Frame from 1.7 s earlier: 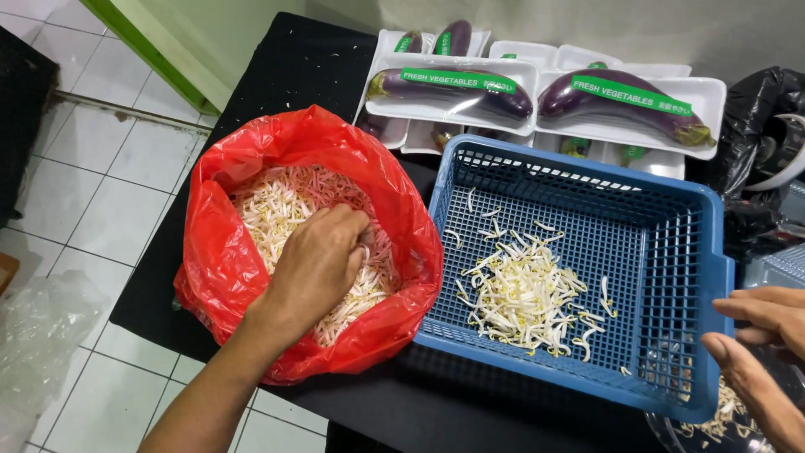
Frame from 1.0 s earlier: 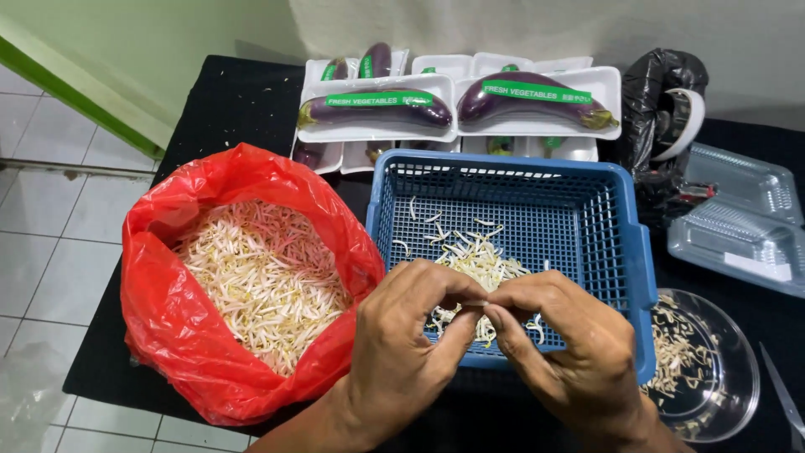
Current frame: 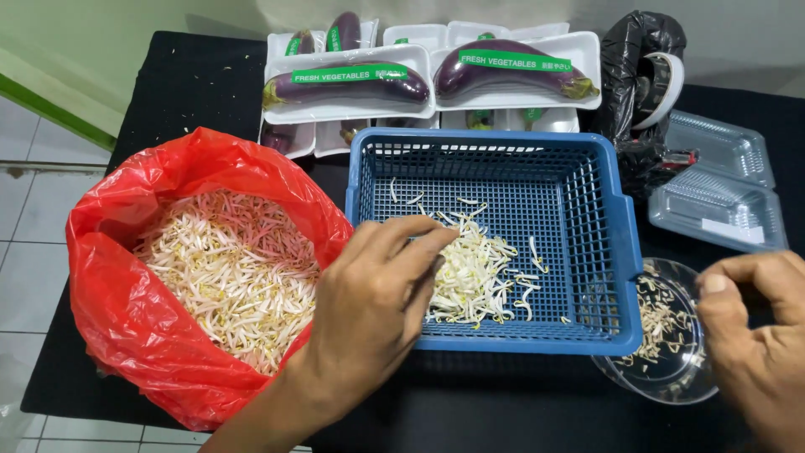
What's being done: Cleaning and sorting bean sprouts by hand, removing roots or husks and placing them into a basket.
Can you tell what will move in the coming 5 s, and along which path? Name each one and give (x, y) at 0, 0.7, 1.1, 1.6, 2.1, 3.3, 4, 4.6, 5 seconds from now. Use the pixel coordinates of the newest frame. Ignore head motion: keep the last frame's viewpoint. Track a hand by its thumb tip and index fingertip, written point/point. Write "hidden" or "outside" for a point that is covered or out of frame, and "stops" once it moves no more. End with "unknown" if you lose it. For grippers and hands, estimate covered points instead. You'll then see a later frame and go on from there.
small bunch of bean sprouts: hidden hidden hidden (328, 258) (436, 271) (437, 260) (489, 256) hidden hidden
left hand: (432, 263)/(452, 232) (243, 259)/(252, 248) (225, 247)/(236, 248) (318, 255)/(322, 256) (438, 275)/(442, 256) (475, 253)/(454, 191) (482, 256)/(474, 228) (507, 278)/(507, 255) (258, 255)/(258, 248)
right hand: (712, 276)/(706, 287) (693, 297)/(688, 290) (669, 280)/(673, 269) (516, 323)/(505, 289) (486, 287)/(487, 278) (554, 255)/(550, 253) (502, 264)/(498, 258) (577, 269)/(575, 282) (702, 311)/(698, 306)

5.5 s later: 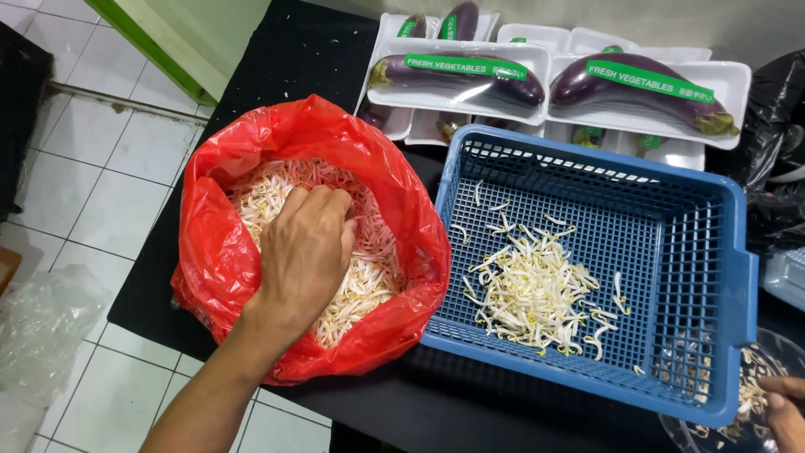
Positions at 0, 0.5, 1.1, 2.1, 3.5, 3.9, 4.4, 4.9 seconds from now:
small bunch of bean sprouts: hidden hidden hidden hidden hidden hidden (478, 273) (560, 299)
left hand: (347, 223)/(343, 214) (544, 329)/(541, 327) (582, 331)/(584, 323) (595, 338)/(592, 329) (322, 218)/(320, 210) (341, 207)/(335, 203) (477, 276)/(478, 260) (562, 304)/(562, 290)
right hand: (767, 398)/(762, 386) (606, 380)/(619, 349) (595, 326)/(601, 310) (594, 330)/(605, 328) (764, 381)/(774, 366) (704, 348)/(718, 303) (571, 357)/(572, 320) (574, 331)/(582, 325)

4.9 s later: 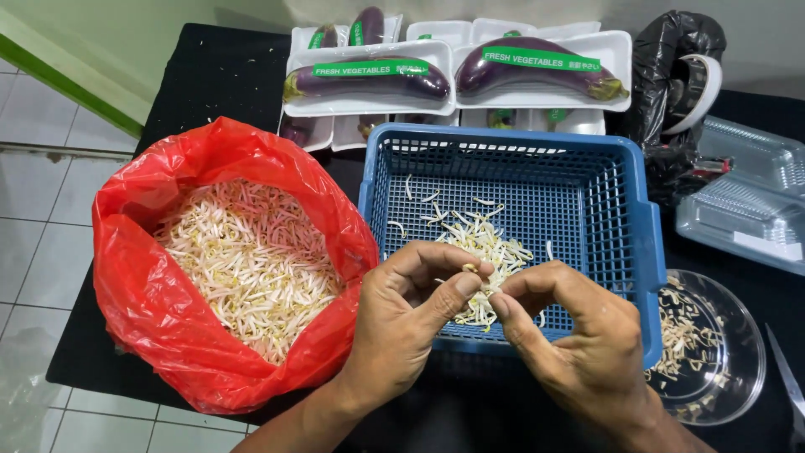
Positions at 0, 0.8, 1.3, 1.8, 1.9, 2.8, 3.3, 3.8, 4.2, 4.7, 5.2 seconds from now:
small bunch of bean sprouts: (475, 274) (499, 287) (503, 281) (524, 289) (518, 274) (516, 292) (518, 295) hidden hidden hidden hidden
small bunch of bean sprouts: hidden hidden hidden hidden hidden hidden hidden hidden hidden (366, 265) (489, 278)
left hand: (474, 278)/(474, 266) (501, 291)/(505, 282) (507, 288)/(508, 282) (525, 286)/(516, 292) (524, 280)/(516, 276) (535, 299)/(540, 258) (531, 296)/(541, 258) (291, 248)/(304, 245) (262, 252)/(279, 243) (358, 268)/(354, 267) (499, 294)/(498, 280)
right hand: (493, 302)/(500, 295) (513, 294)/(512, 272) (515, 290)/(521, 279) (530, 276)/(544, 290) (562, 276)/(572, 291) (538, 303)/(548, 292) (570, 302)/(567, 305) (710, 308)/(715, 295) (678, 287)/(689, 258) (547, 316)/(546, 289) (518, 294)/(503, 275)

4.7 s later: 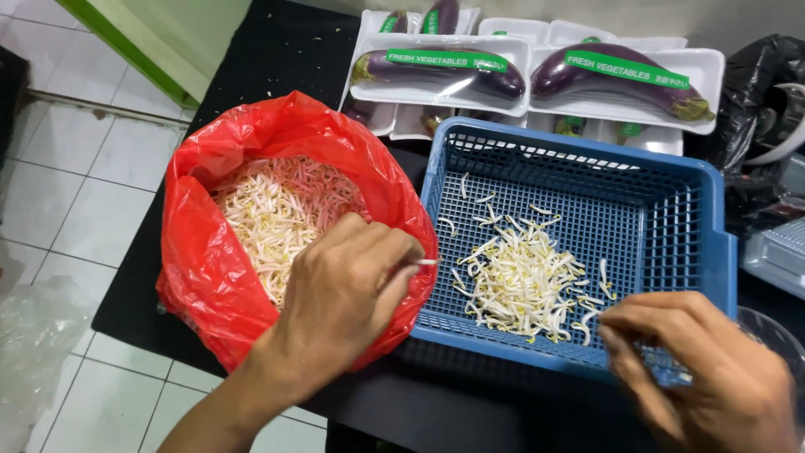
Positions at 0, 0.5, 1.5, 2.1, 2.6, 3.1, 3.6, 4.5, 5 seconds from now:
small bunch of bean sprouts: (424, 262) (554, 293) (577, 316) (574, 326) hidden hidden hidden hidden hidden
bean sprout: hidden hidden hidden hidden hidden hidden (473, 264) (543, 297) hidden
left hand: (415, 263)/(413, 262) (568, 310)/(566, 296) (574, 318)/(578, 312) (577, 324)/(561, 318) (337, 224)/(351, 215) (317, 208)/(325, 216) (472, 282)/(477, 257) (552, 315)/(549, 292) (465, 284)/(485, 249)
right hand: (606, 340)/(608, 312) (584, 314)/(567, 291) (583, 317)/(591, 305) (580, 331)/(588, 325) (744, 375)/(744, 341) (709, 369)/(730, 328) (567, 357)/(566, 321) (562, 317)/(565, 314) (749, 377)/(746, 367)

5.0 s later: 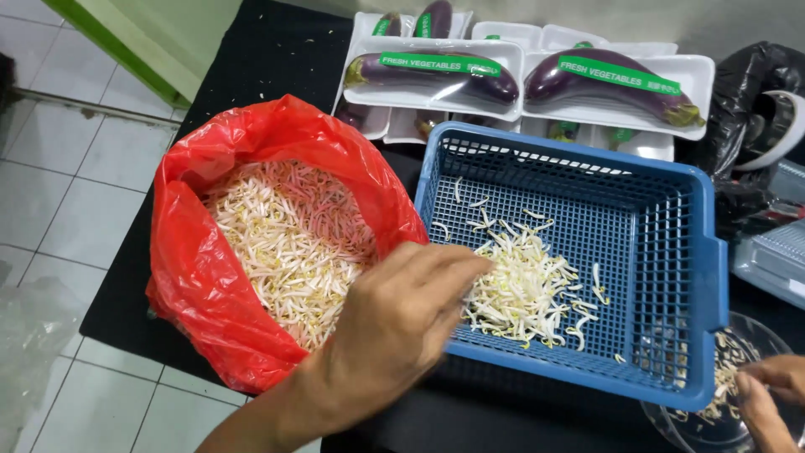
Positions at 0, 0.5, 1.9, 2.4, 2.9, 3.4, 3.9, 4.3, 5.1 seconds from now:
left hand: (463, 286)/(483, 251) (317, 250)/(326, 251) (564, 343)/(562, 326) (570, 336)/(569, 332) (491, 259)/(527, 221) (310, 230)/(335, 222) (346, 242)/(342, 239) (323, 232)/(337, 236) (285, 194)/(297, 188)
right hand: (739, 377)/(736, 366) (701, 362)/(714, 331) (565, 344)/(567, 327) (591, 351)/(586, 352) (730, 390)/(766, 354) (636, 367)/(639, 314) (627, 353)/(628, 295) (609, 335)/(607, 286) (617, 325)/(614, 272)

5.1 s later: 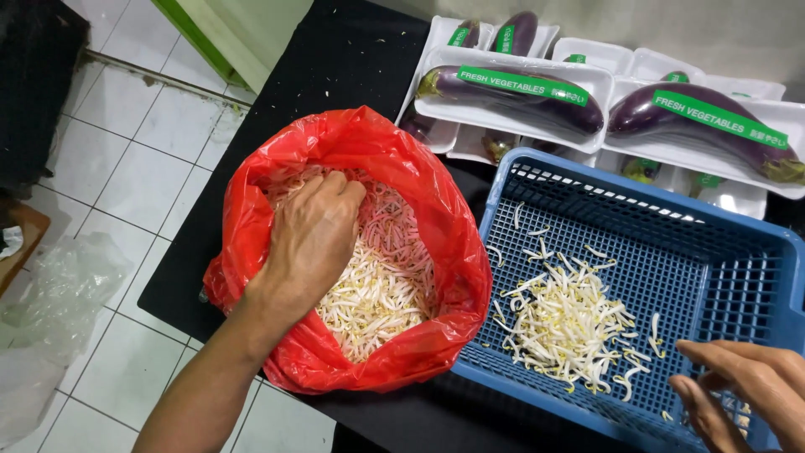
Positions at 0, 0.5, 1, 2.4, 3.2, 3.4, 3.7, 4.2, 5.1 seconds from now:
bean sprout: hidden (535, 310) (649, 334) hidden hidden hidden hidden hidden hidden
left hand: (341, 205)/(354, 201) (525, 300)/(537, 296) (651, 341)/(653, 337) (419, 280)/(440, 256) (313, 219)/(326, 211) (307, 221)/(326, 215) (358, 233)/(359, 212) (604, 344)/(613, 316) (643, 355)/(638, 342)
right hand: (673, 392)/(678, 335) (615, 384)/(621, 339) (633, 359)/(662, 337) unknown

